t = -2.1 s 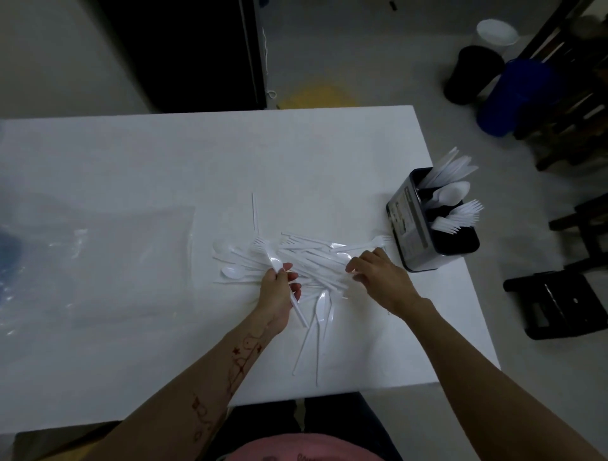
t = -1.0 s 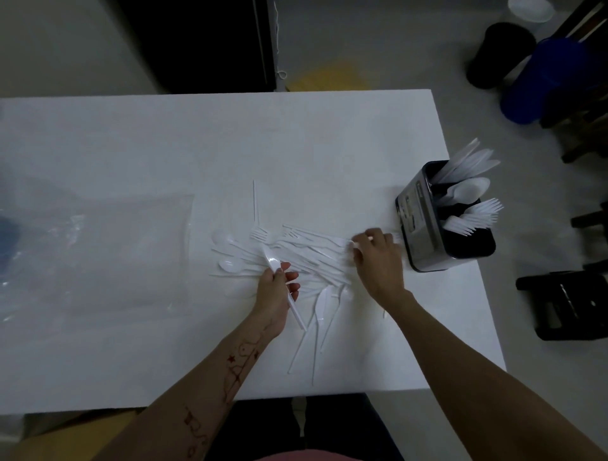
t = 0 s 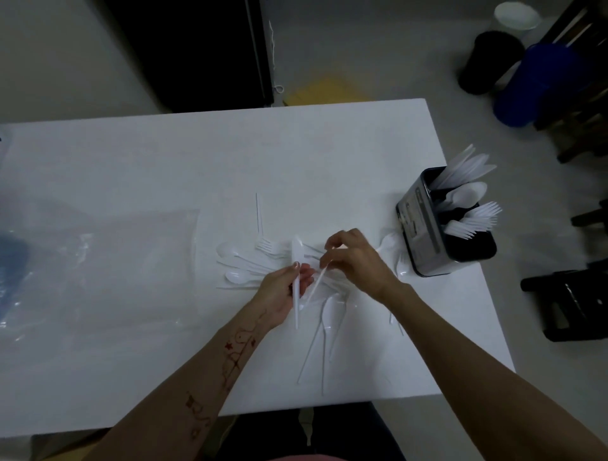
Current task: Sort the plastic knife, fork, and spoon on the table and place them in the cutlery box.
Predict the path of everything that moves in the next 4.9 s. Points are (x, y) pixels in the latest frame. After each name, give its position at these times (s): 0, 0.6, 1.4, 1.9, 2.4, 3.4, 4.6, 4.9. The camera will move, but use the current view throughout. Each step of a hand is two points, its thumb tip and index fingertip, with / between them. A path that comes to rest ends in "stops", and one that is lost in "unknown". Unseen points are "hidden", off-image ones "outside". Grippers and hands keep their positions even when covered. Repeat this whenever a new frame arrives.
bunch of white plastic knives: (296, 280) (299, 291) (292, 295) (291, 287) (289, 290) (299, 290) (287, 298) (286, 303)
white plastic knife: (318, 280) (315, 267) (315, 267) (315, 267) (315, 267) (308, 281) hidden hidden
white plastic knife: hidden (332, 261) (347, 218) (305, 287) hidden hidden hidden hidden
left hand: (300, 265)/(312, 269) (304, 281)/(314, 279) (303, 287)/(307, 285) (298, 279)/(298, 274) (298, 290)/(302, 282) (308, 287)/(312, 280) (294, 297)/(300, 301) (295, 306)/(300, 311)
right hand: (330, 266)/(323, 264) (355, 267)/(350, 260) (358, 238)/(357, 236) (322, 270)/(318, 266) (334, 254)/(334, 246) (315, 251)/(319, 261) (311, 325)/(337, 321) (330, 310)/(335, 321)

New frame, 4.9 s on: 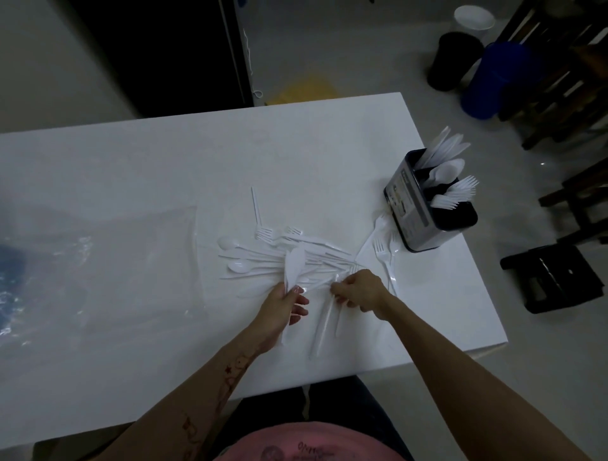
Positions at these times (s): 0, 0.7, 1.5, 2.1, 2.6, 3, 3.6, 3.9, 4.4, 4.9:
bunch of white plastic knives: (291, 285) (279, 288) (278, 289) (253, 290) (265, 287) (255, 291) (238, 300) (244, 299) (250, 295) (251, 299)
white plastic knife: (319, 323) (318, 323) (285, 274) hidden hidden hidden hidden hidden hidden hidden
white plastic knife: hidden hidden (305, 253) (292, 250) (279, 286) hidden hidden hidden hidden hidden
left hand: (299, 287)/(304, 291) (286, 291)/(291, 293) (280, 290)/(285, 292) (260, 286)/(265, 285) (272, 283)/(276, 276) (261, 286)/(262, 279) (243, 291)/(246, 289) (249, 289)/(251, 288) (256, 285)/(258, 283) (257, 288)/(259, 286)
right hand: (332, 288)/(337, 299) (319, 281)/(342, 293) (313, 260)/(322, 270) (308, 271)/(311, 271) (281, 289)/(291, 291) (301, 274)/(298, 269) (327, 296)/(314, 282) (333, 299)/(325, 284) (332, 281)/(325, 276) (316, 284)/(317, 278)

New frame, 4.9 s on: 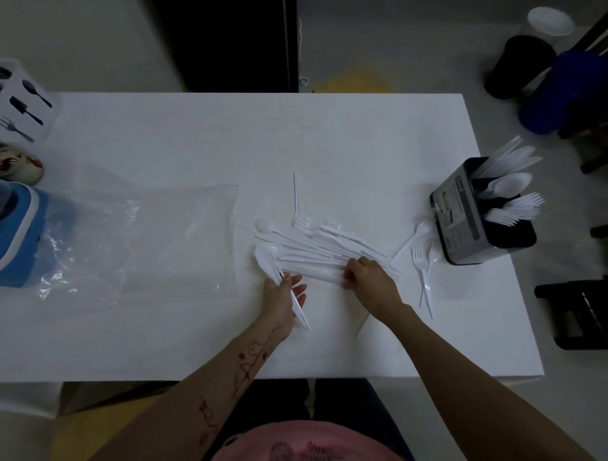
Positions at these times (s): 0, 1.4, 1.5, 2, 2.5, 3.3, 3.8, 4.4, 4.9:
bunch of white plastic knives: (281, 285) (278, 280) (277, 280) (275, 273) (278, 276) (262, 282) (273, 273) (277, 277) (284, 278)
white plastic knife: hidden (308, 248) (312, 250) (309, 264) (300, 267) hidden hidden hidden hidden
white plastic knife: hidden hidden hidden hidden hidden (308, 267) (299, 276) (298, 282) (305, 283)
left hand: (289, 275)/(291, 274) (284, 274)/(291, 274) (284, 273)/(291, 271) (282, 263)/(284, 260) (295, 269)/(291, 261) (278, 275)/(275, 271) (286, 266)/(282, 256) (290, 271)/(288, 263) (296, 272)/(293, 263)
right hand: (347, 281)/(349, 275) (330, 270)/(337, 273) (332, 267)/(337, 270) (320, 277)/(325, 284) (319, 285)/(324, 285) (337, 280)/(343, 282) (320, 281)/(319, 284) (343, 279)/(340, 252) (352, 304)/(376, 286)

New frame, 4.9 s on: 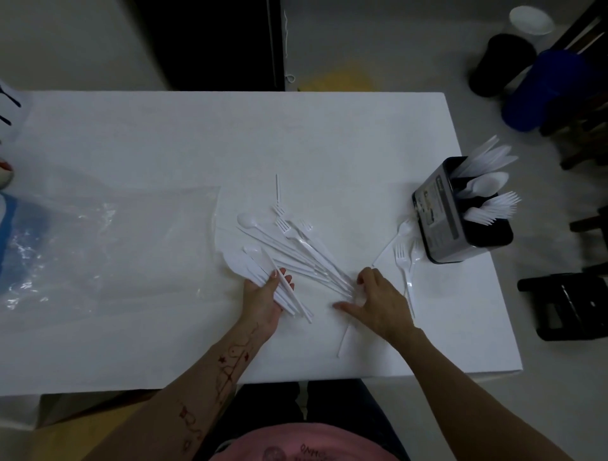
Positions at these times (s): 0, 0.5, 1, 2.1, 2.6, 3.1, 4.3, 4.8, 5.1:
bunch of white plastic knives: (266, 280) (273, 282) (277, 281) (296, 276) (313, 263) (343, 245) (475, 145) (476, 153) (473, 162)
white plastic knife: hidden (345, 251) (332, 258) (315, 283) (337, 275) hidden hidden hidden hidden
white plastic spoon: (392, 241) (392, 234) (386, 226) stops
white plastic fork: (350, 325) (387, 268) hidden (390, 267) stops
left hand: (278, 274)/(275, 266) (288, 275)/(288, 271) (295, 276)/(291, 269) (310, 278)/(307, 262) (329, 264)/(329, 253) (357, 250)/(352, 229) (469, 166)/(465, 154) (473, 169)/(465, 150) (473, 172)/(464, 155)
right hand: (335, 305)/(359, 286) (378, 272)/(382, 254) (357, 258)/(356, 256) (316, 261)/(316, 246) (336, 256)/(334, 252) (351, 219)/(365, 224) (485, 149)/(499, 150) (495, 132)/(501, 115) (496, 136)/(489, 132)

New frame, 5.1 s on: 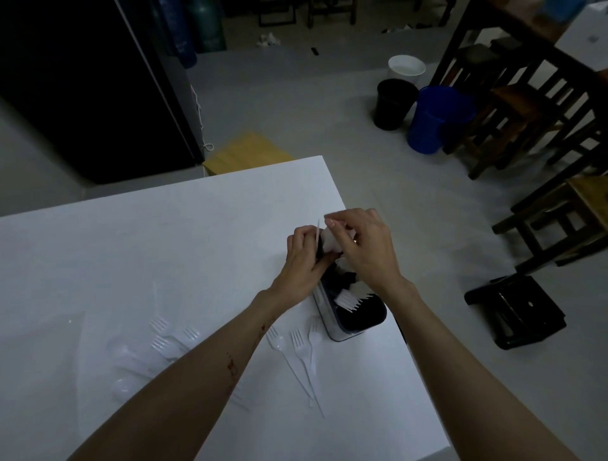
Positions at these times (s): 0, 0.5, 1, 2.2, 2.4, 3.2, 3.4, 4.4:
bunch of white plastic knives: (332, 240) (338, 234) (345, 230) stops
white plastic fork: hidden hidden (171, 347) (170, 350) (177, 352) (224, 336) (229, 330) (229, 329)
white plastic fork: hidden hidden hidden (105, 450) (105, 450) (105, 450) (105, 450) (153, 400)
left hand: (334, 250)/(324, 232) (305, 261)/(300, 236) (192, 385)/(197, 361) (168, 407)/(176, 378) (171, 413)/(182, 379) (184, 423)/(198, 390) (179, 420)/(191, 386) (121, 383)/(138, 385)
right hand: (334, 220)/(329, 215) (329, 230)/(324, 208) (229, 383)/(225, 363) (190, 369)/(207, 359) (204, 366)/(213, 358) (235, 360)/(238, 361) (228, 369)/(235, 364) (192, 389)/(205, 388)

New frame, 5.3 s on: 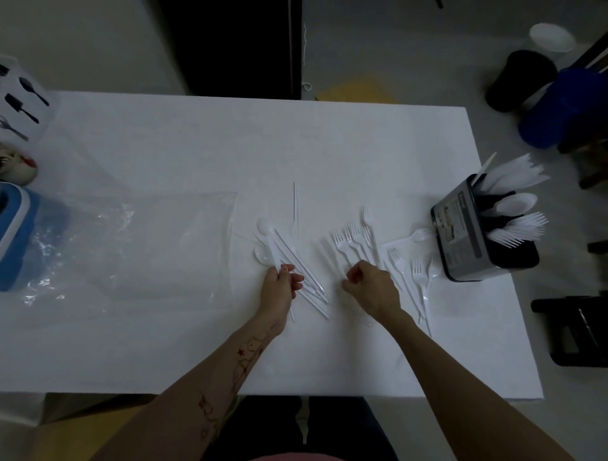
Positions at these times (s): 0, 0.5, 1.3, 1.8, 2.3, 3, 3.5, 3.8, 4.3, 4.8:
small bunch of white plastic knives: (281, 271) (275, 270) (273, 259) (267, 264) (276, 264) (273, 270) (268, 267) (274, 266) (262, 268) (268, 271)
white plastic knife: (295, 204) (295, 204) (295, 204) (297, 203) (309, 202) hidden hidden hidden hidden hidden
white plastic knife: hidden hidden hidden hidden hidden (293, 252) (301, 258) (305, 262) hidden hidden
left hand: (284, 268)/(293, 268) (269, 249)/(280, 254) (276, 248)/(282, 246) (274, 259)/(276, 251) (284, 256)/(289, 255) (281, 266)/(281, 261) (276, 261)/(277, 262) (285, 263)/(286, 260) (272, 266)/(270, 262) (279, 266)/(277, 263)
right hand: (343, 281)/(349, 278) (317, 279)/(327, 278) (310, 277)/(313, 285) (308, 211)/(295, 207) (324, 208)/(327, 206) (306, 273)/(320, 270) (326, 279)/(334, 279) (328, 274)/(333, 277) (317, 295)/(329, 287) (325, 281)/(332, 283)

